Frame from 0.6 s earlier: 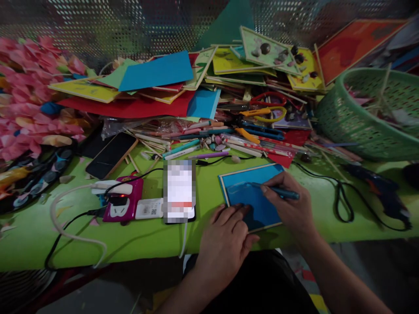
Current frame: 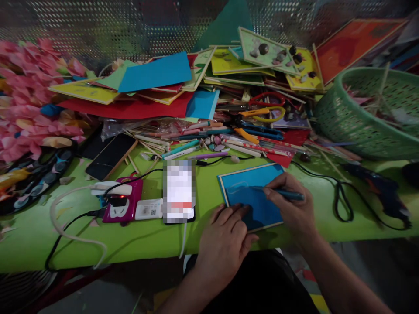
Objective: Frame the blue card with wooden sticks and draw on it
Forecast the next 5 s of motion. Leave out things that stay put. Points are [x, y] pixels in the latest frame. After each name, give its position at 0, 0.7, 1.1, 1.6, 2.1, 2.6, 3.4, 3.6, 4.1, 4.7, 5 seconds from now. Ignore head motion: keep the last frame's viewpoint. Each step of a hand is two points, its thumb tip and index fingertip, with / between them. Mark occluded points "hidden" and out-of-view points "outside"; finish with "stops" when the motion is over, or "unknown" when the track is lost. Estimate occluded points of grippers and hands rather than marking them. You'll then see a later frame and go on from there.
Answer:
blue pen: [280, 193] [262, 183] [261, 183] [259, 184] [258, 183] [259, 181] [267, 181] [269, 181] [273, 180] [263, 182] [261, 182]
right hand: [264, 187]/[268, 192] [249, 183]/[254, 180] [248, 183]/[254, 183] [245, 185]/[252, 184] [244, 184]/[250, 183] [246, 181]/[252, 180] [255, 179]/[261, 181] [256, 180]/[262, 183] [258, 178]/[264, 180] [250, 181]/[257, 182] [249, 181]/[255, 182]

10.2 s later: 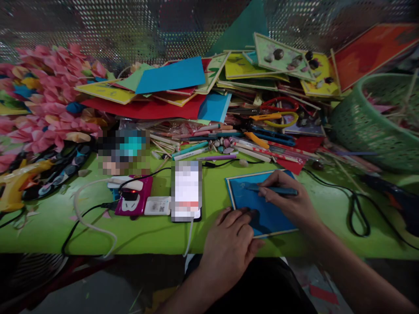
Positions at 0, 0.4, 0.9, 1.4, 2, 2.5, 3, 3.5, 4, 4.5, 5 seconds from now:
blue pen: [272, 189] [275, 188] [271, 188] [270, 189] [277, 187] [286, 180] [264, 179] [262, 180] [261, 180] [261, 180] [258, 181]
right hand: [259, 186]/[265, 190] [260, 185]/[268, 188] [257, 186]/[264, 188] [258, 186]/[265, 189] [262, 185]/[269, 187] [274, 180]/[273, 173] [249, 179]/[255, 179] [249, 179]/[255, 180] [248, 179]/[254, 181] [248, 180]/[254, 181] [245, 181]/[251, 182]

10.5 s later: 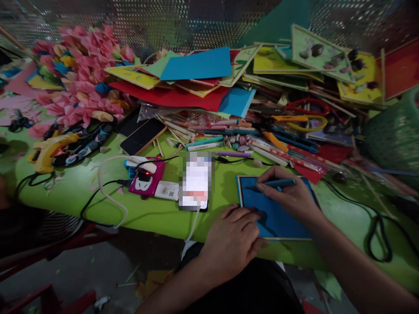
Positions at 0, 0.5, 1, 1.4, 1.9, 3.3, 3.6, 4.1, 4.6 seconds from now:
blue pen: [270, 184] [272, 182] [271, 182] [271, 184] [273, 182] [304, 173] [327, 173] [349, 218] [344, 223]
left hand: [265, 239]/[261, 232] [267, 242]/[260, 233] [268, 241]/[259, 233] [267, 240]/[259, 233] [264, 240]/[259, 233] [269, 242]/[260, 234] [268, 240]/[261, 234] [266, 240]/[260, 233] [246, 221]/[235, 229]
right hand: [257, 182]/[261, 184] [258, 181]/[264, 183] [256, 180]/[261, 182] [257, 182]/[261, 184] [260, 180]/[263, 181] [289, 169]/[293, 171] [311, 169]/[311, 163] [338, 213]/[326, 203] [338, 222]/[317, 206]

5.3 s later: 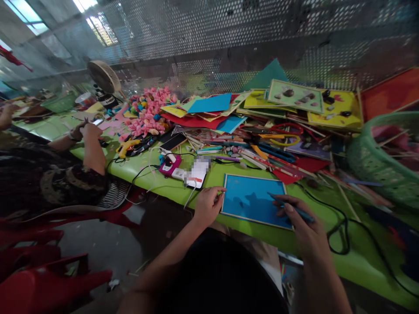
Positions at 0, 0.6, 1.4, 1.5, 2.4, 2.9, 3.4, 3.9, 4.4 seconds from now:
blue pen: [291, 207] [294, 206] [250, 186] [250, 187] stops
left hand: [222, 193]/[225, 192] [225, 199]/[230, 197] [231, 207]/[235, 207] stops
right hand: [284, 205]/[279, 198] [292, 204]/[286, 198] [239, 182]/[246, 186] [240, 184]/[246, 187] stops

